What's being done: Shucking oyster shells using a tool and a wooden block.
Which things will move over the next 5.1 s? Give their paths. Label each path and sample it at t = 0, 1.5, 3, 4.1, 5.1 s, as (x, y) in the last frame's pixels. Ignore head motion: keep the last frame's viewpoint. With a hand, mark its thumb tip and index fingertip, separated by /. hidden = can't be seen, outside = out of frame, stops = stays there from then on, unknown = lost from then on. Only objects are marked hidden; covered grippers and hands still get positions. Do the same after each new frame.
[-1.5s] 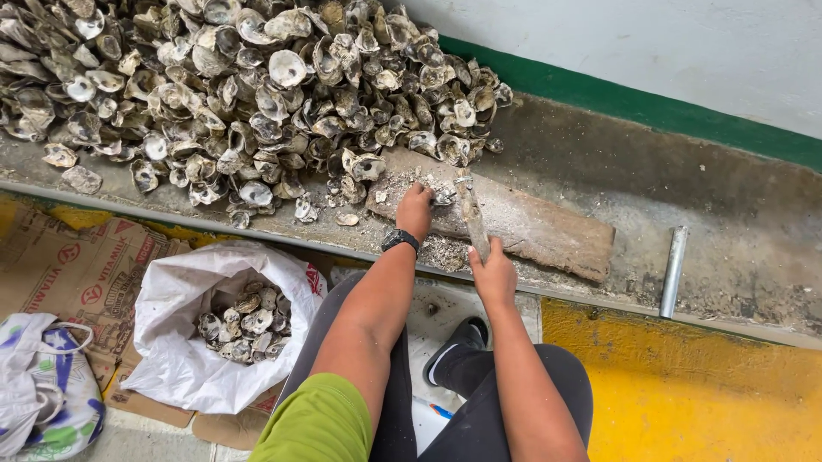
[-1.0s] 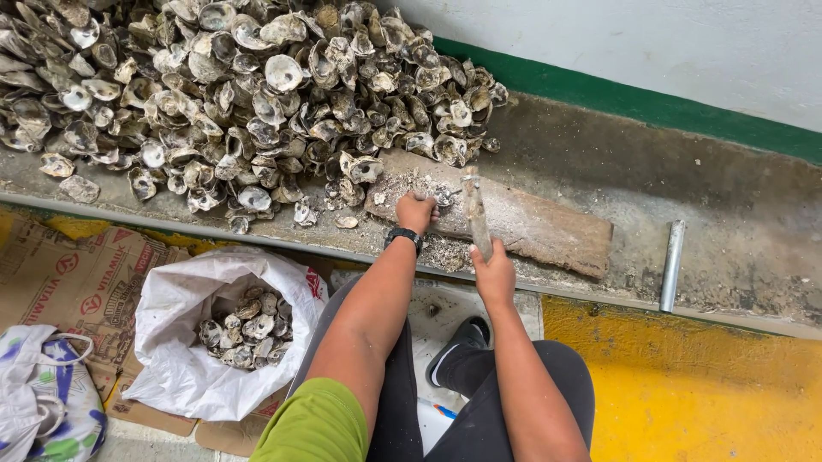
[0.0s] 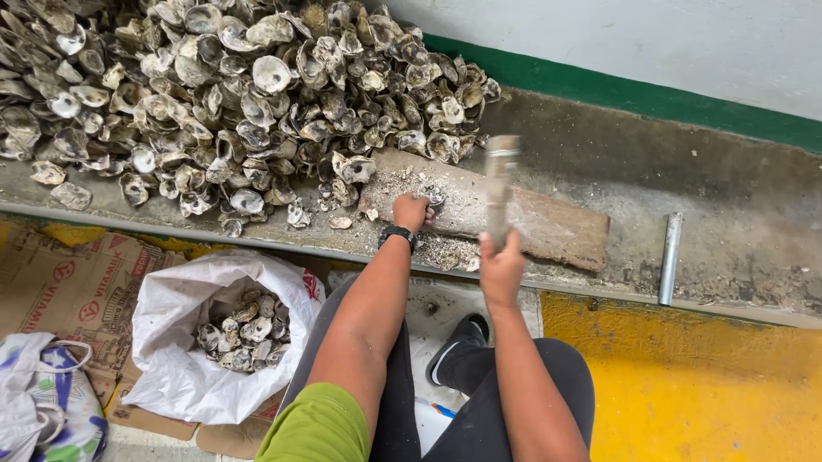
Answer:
wooden stick tool with nail: (498, 193) (487, 208) (466, 222) (498, 184) (491, 226)
small dark gray oyster shell: (433, 196) (427, 197) (435, 187) (432, 159) hidden
left hand: (427, 197)/(425, 203) (419, 193)/(421, 201) (431, 187)/(425, 193) (419, 161)/(421, 169) (197, 318)/(200, 312)
right hand: (476, 239)/(486, 241) (483, 236)/(481, 242) (458, 242)/(464, 246) (487, 222)/(498, 210) (486, 231)/(479, 235)

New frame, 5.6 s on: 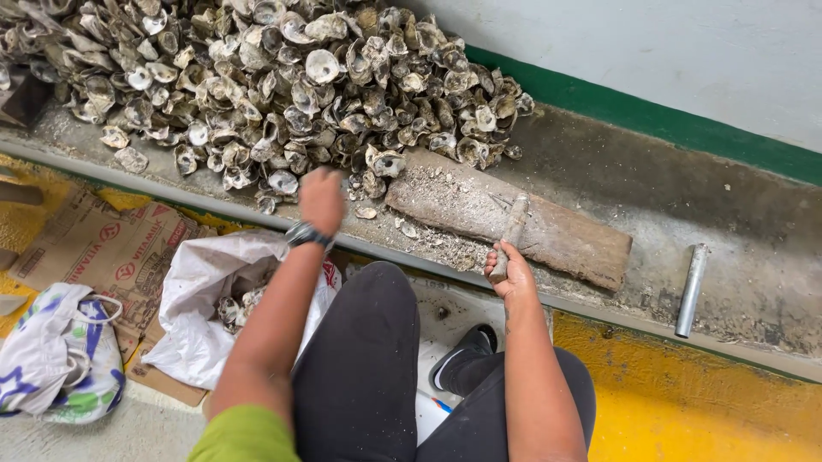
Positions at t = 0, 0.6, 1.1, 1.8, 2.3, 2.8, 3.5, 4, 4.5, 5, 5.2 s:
wooden stick tool with nail: (510, 235) (512, 237) (505, 210) (487, 224) (482, 222) (513, 219) (488, 222) (487, 222) (485, 224) (526, 209) (513, 205)
small white and gray oyster shell: (442, 145) (439, 130) (455, 193) (462, 193) (464, 194) (460, 182) (463, 194) (465, 191) (470, 192) (460, 171) (455, 162)
left hand: (335, 191)/(337, 179) (433, 127)/(433, 126) (444, 186)/(442, 183) (447, 189)/(449, 188) (456, 195)/(454, 190) (449, 184)/(448, 179) (450, 189)/(450, 186) (450, 185)/(451, 181) (456, 190)/(458, 186) (448, 173)/(447, 170) (450, 170)/(449, 160)
right hand: (503, 239)/(496, 245) (504, 238)/(498, 244) (496, 238)/(509, 236) (492, 242)/(508, 235) (476, 251)/(492, 244) (500, 235)/(502, 236) (483, 246)/(502, 237) (480, 245)/(500, 241) (472, 244)/(488, 243) (512, 223)/(512, 224) (502, 222)/(504, 220)

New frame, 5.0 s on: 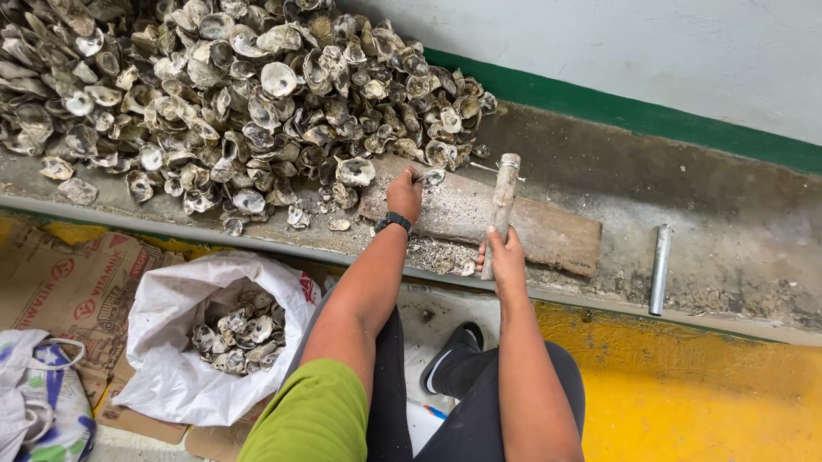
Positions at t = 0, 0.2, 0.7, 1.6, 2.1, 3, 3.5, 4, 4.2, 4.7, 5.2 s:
wooden stick tool with nail: (501, 212) (488, 209) (486, 210) (468, 204) (457, 226) (492, 194) (472, 211) (472, 202) (464, 211) (453, 223) (511, 216)
small white and gray oyster shell: (432, 177) (425, 169) (428, 171) (423, 202) (419, 201) (422, 203) (426, 195) (429, 197) (429, 197) (431, 198) (433, 178)
left hand: (419, 181)/(418, 178) (421, 177)/(420, 168) (421, 180)/(426, 165) (419, 190)/(423, 193) (417, 197)/(414, 191) (417, 198)/(412, 185) (423, 192)/(421, 192) (415, 196)/(418, 191) (416, 195)/(419, 192) (424, 201)/(420, 197) (431, 184)/(431, 171)
right hand: (489, 228)/(488, 227) (479, 228)/(480, 225) (482, 227)/(480, 223) (466, 232)/(475, 226) (453, 245)/(469, 233) (471, 228)/(488, 218) (468, 238)/(483, 237) (464, 237)/(475, 234) (475, 241)/(485, 235) (453, 250)/(469, 242) (506, 227)/(497, 229)

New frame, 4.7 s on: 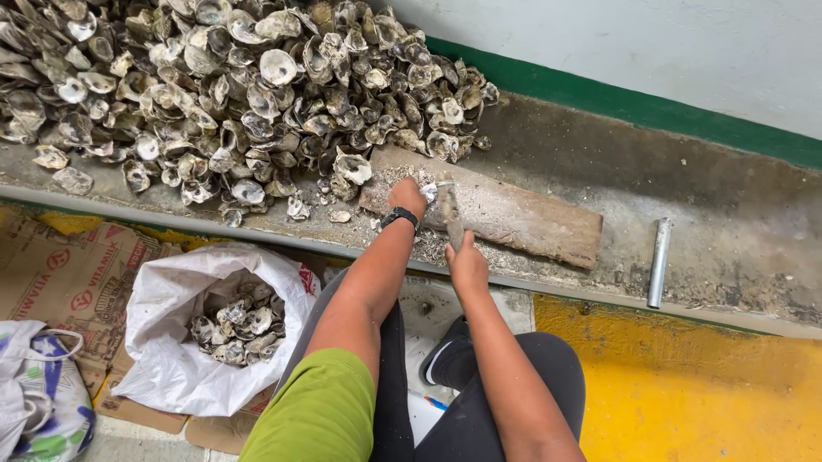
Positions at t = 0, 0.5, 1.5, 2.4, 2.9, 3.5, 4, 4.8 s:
wooden stick tool with nail: (451, 218) (509, 211) (484, 228) (492, 216) (493, 207) (507, 205) (495, 214) (460, 223)
small white and gray oyster shell: (428, 193) (429, 172) (234, 319) hidden hidden hidden hidden hidden
round white oyster shell: (277, 67) (277, 67) (277, 67) (277, 67) (285, 63) (465, 183) (450, 199) (433, 195)
left hand: (421, 195)/(417, 191) (428, 179)/(428, 165) (226, 325)/(222, 313) (406, 141)/(398, 137) (262, 71)/(264, 47) (435, 177)/(432, 173) (423, 195)/(418, 194) (419, 197)/(415, 195)
right hand: (451, 245)/(467, 237) (504, 222)/(494, 224) (481, 233)/(474, 238) (486, 232)/(486, 233) (487, 225)/(485, 221) (495, 233)/(502, 219) (489, 250)/(503, 232) (466, 248)/(482, 226)

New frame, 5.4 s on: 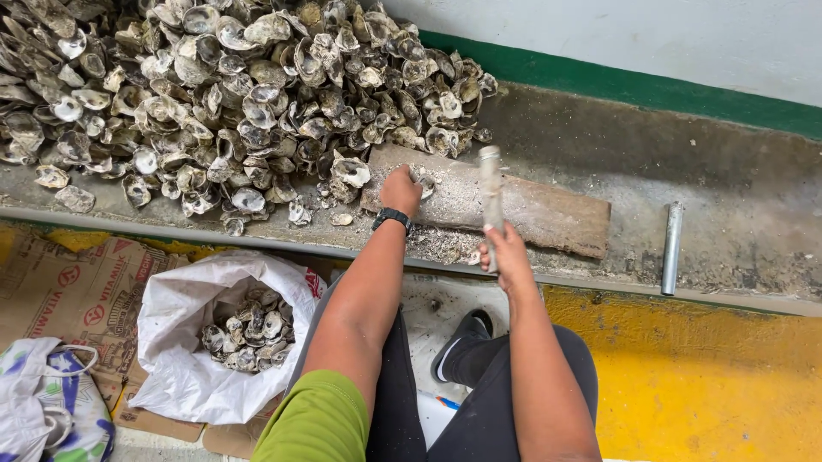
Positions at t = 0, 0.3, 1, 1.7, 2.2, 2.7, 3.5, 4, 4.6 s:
wooden stick tool with nail: (491, 205) (505, 203) (492, 197) (492, 209) (491, 209) (491, 198) (481, 201) (479, 200) (456, 206)
round white oyster shell: (423, 184) (433, 174) (395, 149) hidden hidden hidden (251, 332) stops
oval pale oyster shell: hidden hidden hidden hidden (230, 99) (357, 151) (379, 161) (391, 162) (415, 163)
left hand: (417, 184)/(413, 182) (422, 175)/(417, 174) (388, 155)/(382, 153) (235, 268)/(220, 259) (249, 124)/(248, 110) (348, 149)/(340, 146) (391, 167)/(382, 159) (394, 170)/(380, 153) (411, 159)/(416, 165)
right hand: (482, 230)/(488, 220) (496, 222)/(495, 221) (479, 226)/(480, 219) (486, 222)/(480, 219) (485, 219)/(479, 217) (487, 217)/(477, 211) (475, 228)/(467, 216) (470, 227)/(465, 214) (456, 230)/(450, 226)

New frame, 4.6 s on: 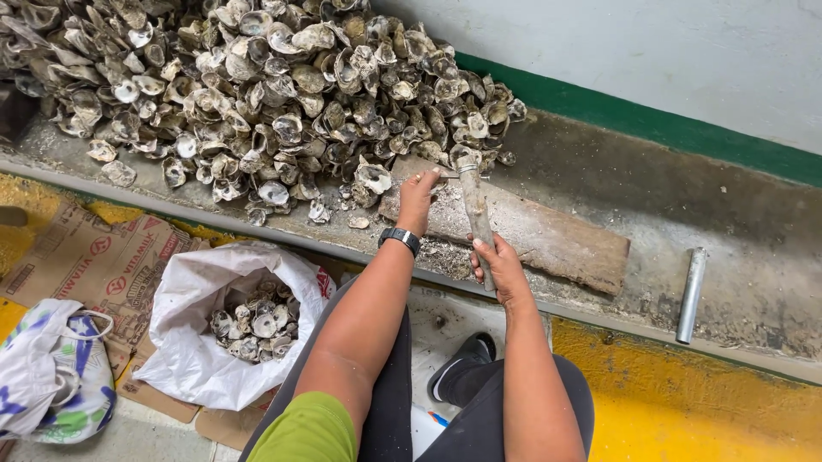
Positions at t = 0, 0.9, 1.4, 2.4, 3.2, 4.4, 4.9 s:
wooden stick tool with nail: (477, 218) (499, 223) (522, 203) (493, 210) (529, 240) (515, 238) (517, 236)
oval pale oyster shell: (441, 173) (460, 206) (463, 205) (458, 190) (371, 213) hidden hidden
large jagged oyster shell: (372, 177) (372, 177) (372, 177) (372, 177) (372, 177) (359, 153) (420, 165)
left hand: (437, 169)/(441, 175) (451, 208)/(447, 192) (450, 204)/(456, 201) (456, 204)/(451, 203) (368, 203)/(363, 201) (372, 164)/(375, 151) (404, 164)/(403, 154)
right hand: (474, 241)/(468, 237) (491, 254)/(510, 241) (497, 241)/(519, 228) (493, 243)/(511, 224) (534, 238)/(519, 239) (516, 234)/(503, 235) (512, 234)/(505, 238)

